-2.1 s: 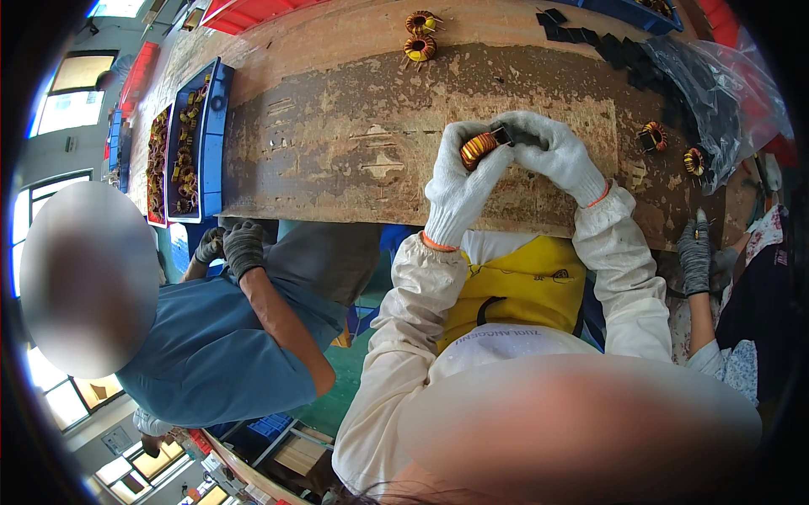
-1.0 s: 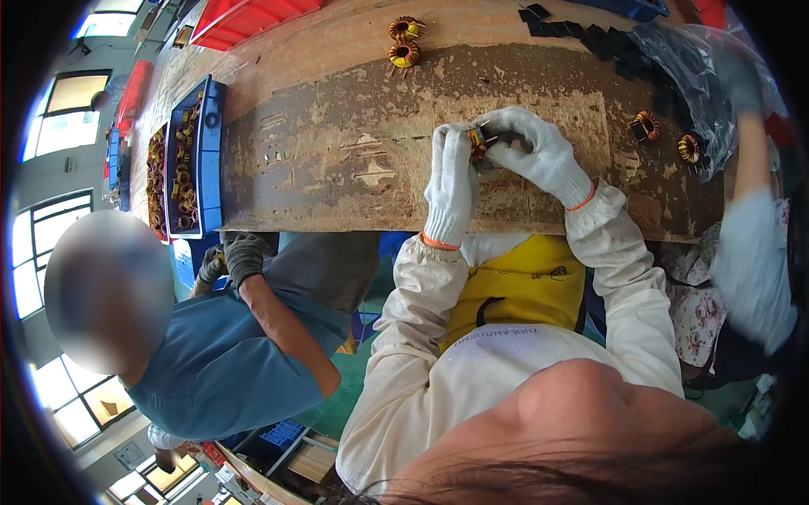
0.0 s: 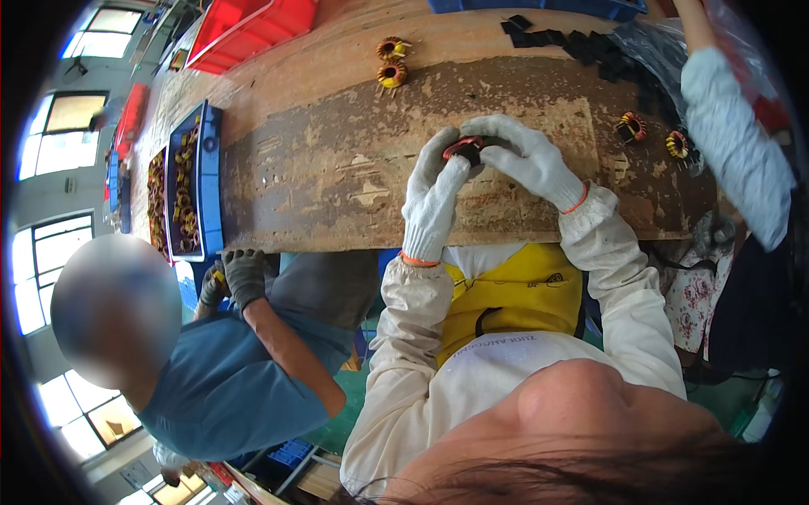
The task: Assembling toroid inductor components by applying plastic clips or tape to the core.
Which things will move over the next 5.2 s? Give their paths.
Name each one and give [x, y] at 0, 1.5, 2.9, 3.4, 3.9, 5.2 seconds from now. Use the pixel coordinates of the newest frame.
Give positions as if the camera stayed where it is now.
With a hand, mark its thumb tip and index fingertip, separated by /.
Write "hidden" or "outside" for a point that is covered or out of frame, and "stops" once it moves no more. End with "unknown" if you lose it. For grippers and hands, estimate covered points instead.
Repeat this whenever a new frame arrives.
copper-wound yellow toroid inductor: [463, 148] [609, 155] [598, 149] stops
black square plastic base: [469, 151] hidden [599, 168] stops
black square plastic base: hidden hidden [511, 46] [470, 114] [465, 129] [481, 123]
left hand: [455, 156]/[455, 132] [602, 165]/[614, 137] [512, 53]/[507, 31] [459, 123]/[459, 99] [454, 139]/[449, 129] [370, 104]/[345, 107]
right hand: [489, 152]/[471, 128] [467, 172]/[463, 159] [466, 162]/[465, 151] [484, 118]/[478, 115] [491, 118]/[482, 125] [492, 127]/[473, 120]

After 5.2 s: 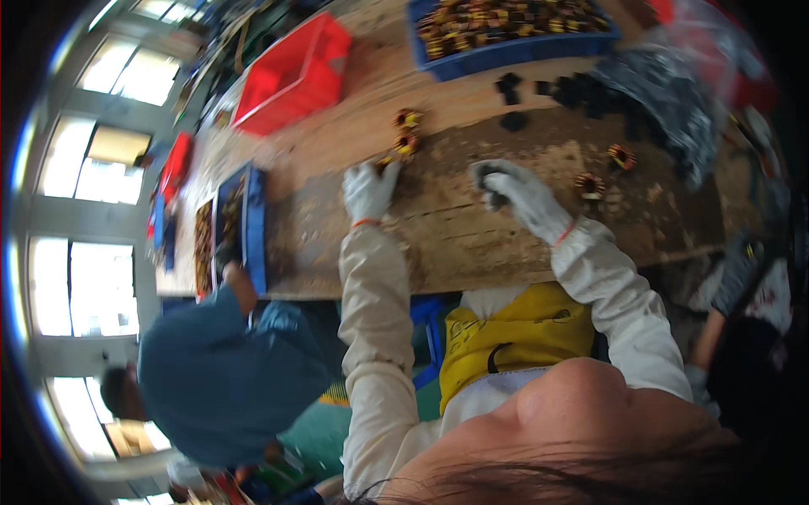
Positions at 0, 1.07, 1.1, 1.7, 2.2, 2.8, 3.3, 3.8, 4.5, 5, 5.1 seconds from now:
copper-wound yellow toroid inductor: [383, 165] [456, 173] [459, 169] [474, 160] [462, 160] [471, 155] [470, 156] [476, 156] [481, 160] [480, 169] [481, 168]
black square plastic base: [484, 177] hidden hidden hidden [504, 144] [511, 146] [509, 150] [509, 149] [509, 153] [506, 158] [506, 159]
left hand: [395, 165]/[375, 168] [461, 181]/[456, 172] [467, 176]/[462, 166] [478, 166]/[471, 150] [470, 163]/[465, 145] [477, 159]/[473, 146] [480, 159]/[474, 145] [489, 162]/[476, 143] [495, 166]/[482, 146] [503, 174]/[494, 154] [504, 174]/[494, 154]
right hand: [493, 180]/[477, 175] [492, 164]/[486, 152] [494, 162]/[489, 148] [506, 155]/[500, 136] [514, 151]/[499, 138] [521, 151]/[505, 137] [515, 157]/[503, 140] [513, 159]/[503, 139] [515, 163]/[506, 140] [511, 167]/[500, 144] [511, 169]/[501, 145]

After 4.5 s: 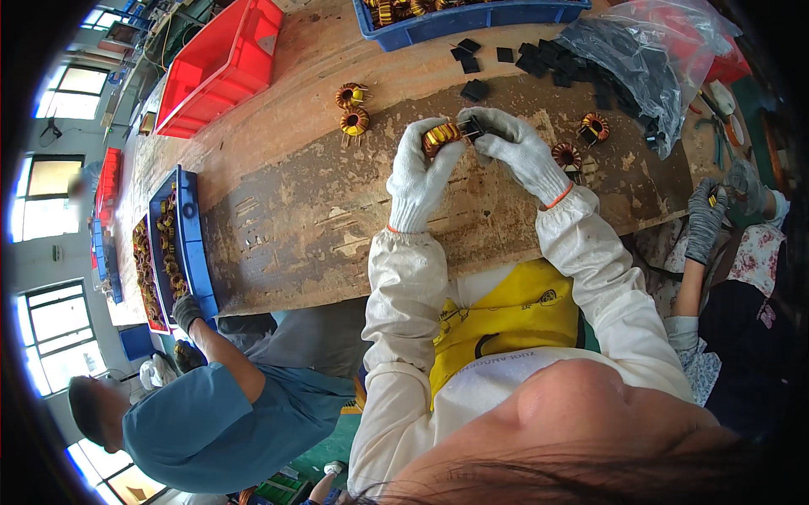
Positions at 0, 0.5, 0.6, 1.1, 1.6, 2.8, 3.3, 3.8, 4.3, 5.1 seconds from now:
copper-wound yellow toroid inductor: [441, 139] [441, 148] [442, 148] [449, 138] [462, 129] [473, 142] [475, 139] [475, 139] stops
black square plastic base: [471, 128] [468, 134] [467, 134] [471, 128] [477, 125] hidden hidden hidden [498, 126] [494, 126]
left hand: [457, 143]/[440, 123] [467, 152]/[454, 131] [468, 152]/[453, 130] [456, 135]/[454, 128] [456, 132]/[464, 130] [483, 152]/[442, 104] [489, 150]/[446, 108] [490, 152]/[448, 107] [494, 153]/[472, 136] [493, 154]/[471, 138]
right hand: [480, 139]/[466, 114] [475, 143]/[460, 118] [474, 145]/[460, 120] [475, 144]/[467, 115] [482, 134]/[476, 108] [500, 122]/[476, 113] [505, 126]/[479, 115] [505, 124]/[482, 114] [514, 123]/[488, 104] [512, 124]/[486, 105]

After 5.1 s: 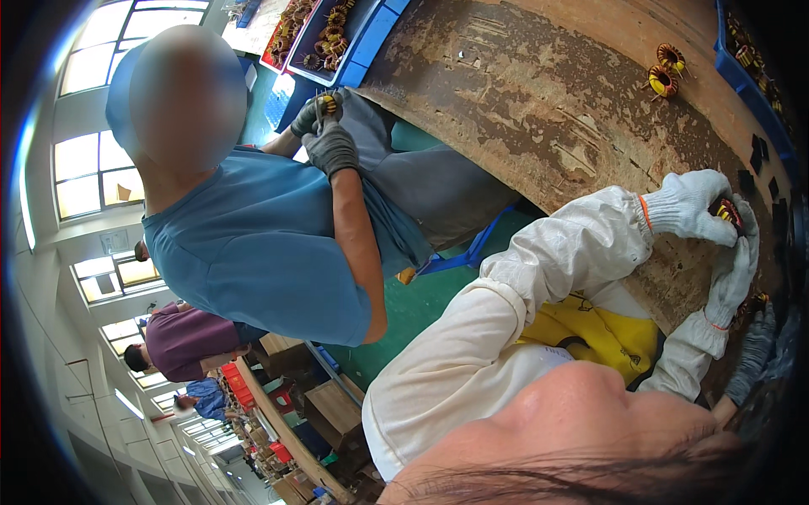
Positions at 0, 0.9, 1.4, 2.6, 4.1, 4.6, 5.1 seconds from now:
copper-wound yellow toroid inductor: [726, 212] [726, 210] [734, 217] hidden [753, 242] stops
copper-wound yellow toroid inductor: [662, 81] [662, 81] [662, 81] [662, 81] [714, 139] [703, 140] [706, 144]
left hand: [728, 245]/[719, 207] [728, 236]/[716, 208] [735, 233]/[719, 212] [725, 211]/[723, 202] [712, 128]/[716, 131] [698, 123]/[708, 131] [704, 132]/[712, 136]
right hand: [743, 237]/[743, 201] [744, 232]/[740, 200] [737, 229]/[747, 205] [747, 204]/[754, 189] [740, 168]/[733, 164] [729, 170]/[738, 160] [714, 172]/[731, 158]

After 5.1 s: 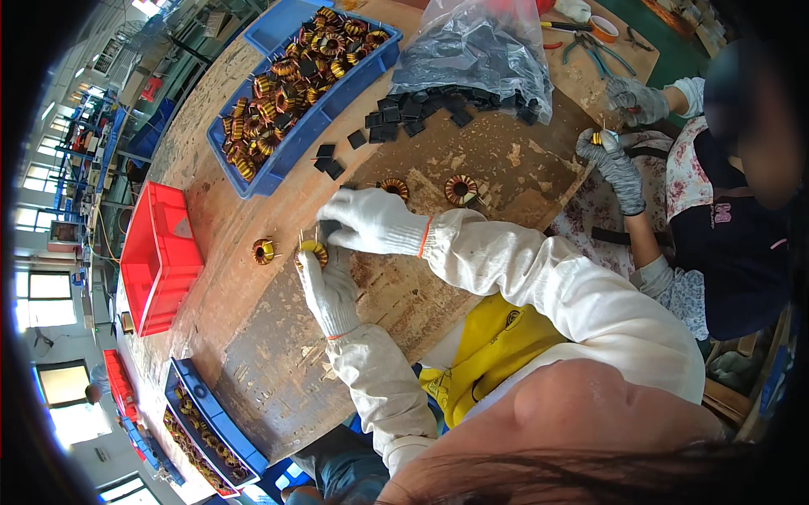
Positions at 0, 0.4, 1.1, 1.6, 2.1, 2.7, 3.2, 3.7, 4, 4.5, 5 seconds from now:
black square plastic base: hidden [324, 209] [327, 218] [328, 220] [329, 223] [326, 236] [328, 235] [328, 239] [324, 243] [319, 243] [320, 250]
left hand: [303, 255]/[311, 235] [313, 250]/[302, 240] [314, 252]/[306, 243] [321, 244]/[306, 242] [328, 243]/[310, 240] [338, 246]/[318, 238] [338, 246]/[321, 239] [331, 250]/[319, 243] [318, 254]/[312, 249] [298, 261]/[305, 246] [303, 263]/[306, 255]
right hand: [338, 240]/[326, 216] [332, 205]/[317, 207] [333, 213]/[319, 210] [337, 219]/[321, 213] [338, 225]/[321, 213] [337, 239]/[317, 227] [341, 238]/[320, 226] [338, 250]/[318, 234] [333, 254]/[316, 234] [332, 254]/[317, 233] [334, 256]/[318, 240]

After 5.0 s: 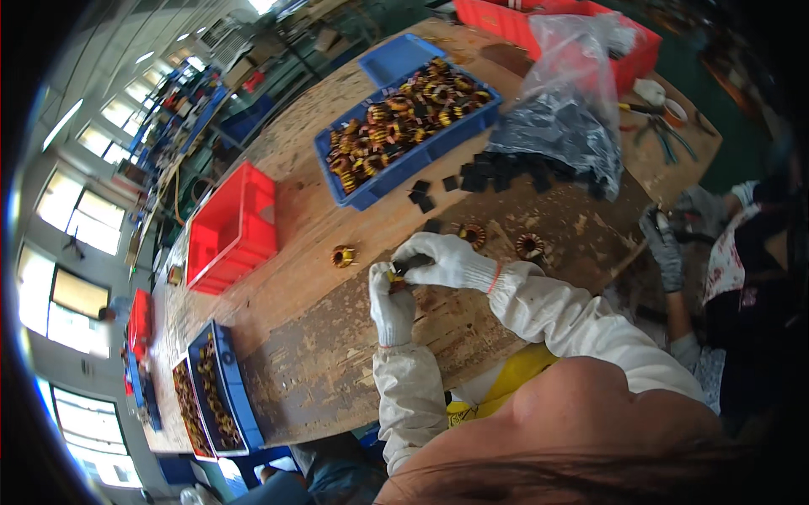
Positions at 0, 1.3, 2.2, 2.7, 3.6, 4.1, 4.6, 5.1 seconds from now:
copper-wound yellow toroid inductor: [396, 275] [400, 280] [397, 274] [405, 260] [410, 268] [413, 266] [397, 260] [444, 266]
left hand: [381, 274]/[386, 268] [382, 275]/[393, 267] [375, 271]/[400, 251] [386, 274]/[395, 247] [392, 277]/[391, 250] [398, 276]/[396, 250] [400, 264]/[384, 249] [450, 278]/[435, 247]
right hand: [411, 275]/[402, 257] [409, 285]/[404, 266] [412, 278]/[405, 254] [414, 267]/[407, 249] [414, 272]/[405, 255] [413, 267]/[406, 255] [445, 198]/[440, 191] [444, 215]/[439, 203]

